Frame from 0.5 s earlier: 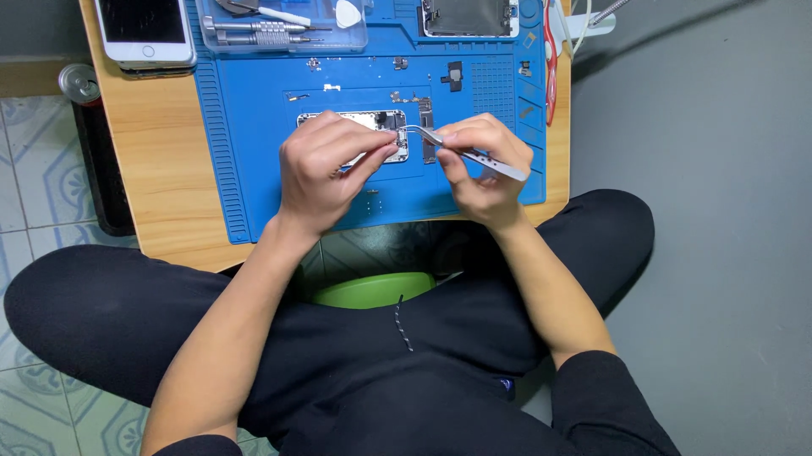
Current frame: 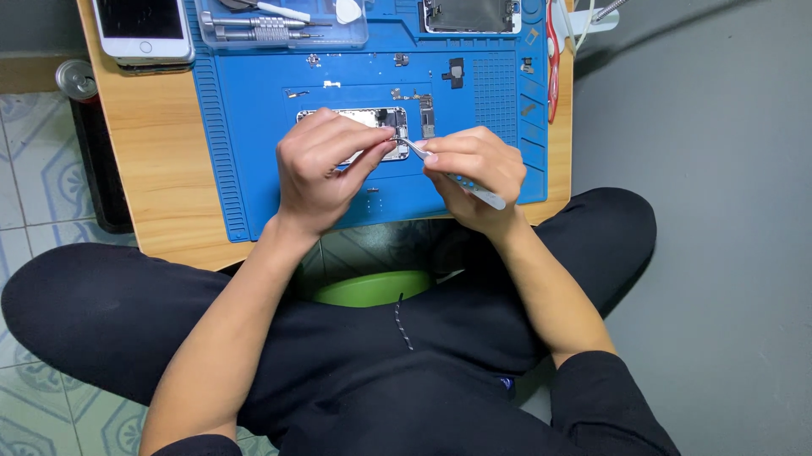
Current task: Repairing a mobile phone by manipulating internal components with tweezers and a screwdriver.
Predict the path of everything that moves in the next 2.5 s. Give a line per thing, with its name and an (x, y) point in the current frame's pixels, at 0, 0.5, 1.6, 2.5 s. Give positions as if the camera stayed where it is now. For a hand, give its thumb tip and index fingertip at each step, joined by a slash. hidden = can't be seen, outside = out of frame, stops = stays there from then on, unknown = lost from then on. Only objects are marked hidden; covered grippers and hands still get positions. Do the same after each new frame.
curved metal tweezers: (454, 176) (454, 175) (445, 170) (339, 210)
left hand: (386, 136)/(395, 134) (386, 137)/(396, 136) (340, 108)/(343, 93) (316, 91)/(319, 83)
right hand: (419, 159)/(421, 164) (420, 156)/(418, 162) (404, 169)/(412, 160) (326, 212)/(321, 203)

